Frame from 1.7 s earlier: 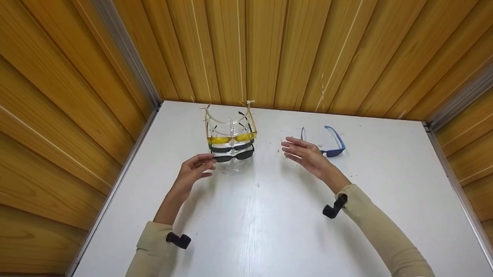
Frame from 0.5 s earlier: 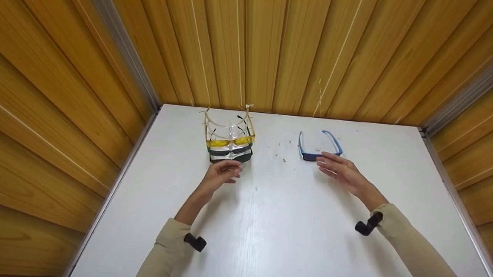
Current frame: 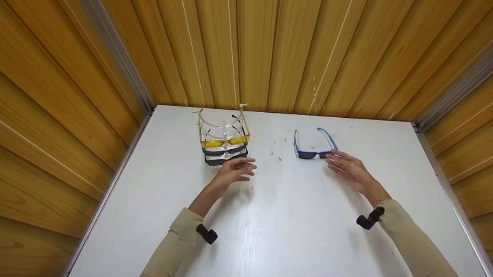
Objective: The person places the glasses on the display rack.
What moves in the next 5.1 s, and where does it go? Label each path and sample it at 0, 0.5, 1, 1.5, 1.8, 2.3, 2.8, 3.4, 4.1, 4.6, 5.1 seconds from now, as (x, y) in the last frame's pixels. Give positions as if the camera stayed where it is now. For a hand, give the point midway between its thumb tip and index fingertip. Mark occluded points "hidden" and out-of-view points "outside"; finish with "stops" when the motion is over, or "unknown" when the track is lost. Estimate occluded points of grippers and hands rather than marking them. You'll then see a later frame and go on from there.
blue sunglasses: (317, 154) (317, 154) (317, 154) (317, 154) (317, 154) (314, 155) (315, 161) (313, 163) (304, 167) (300, 172) (296, 177)
left hand: (258, 167) (275, 157) (285, 152) (290, 150) (293, 146) (297, 148) (296, 151) (293, 152) (285, 156) (280, 160) (275, 164)
right hand: (337, 157) (351, 155) (355, 150) (345, 147) (341, 148) (340, 150) (339, 156) (336, 157) (328, 159) (324, 164) (321, 169)

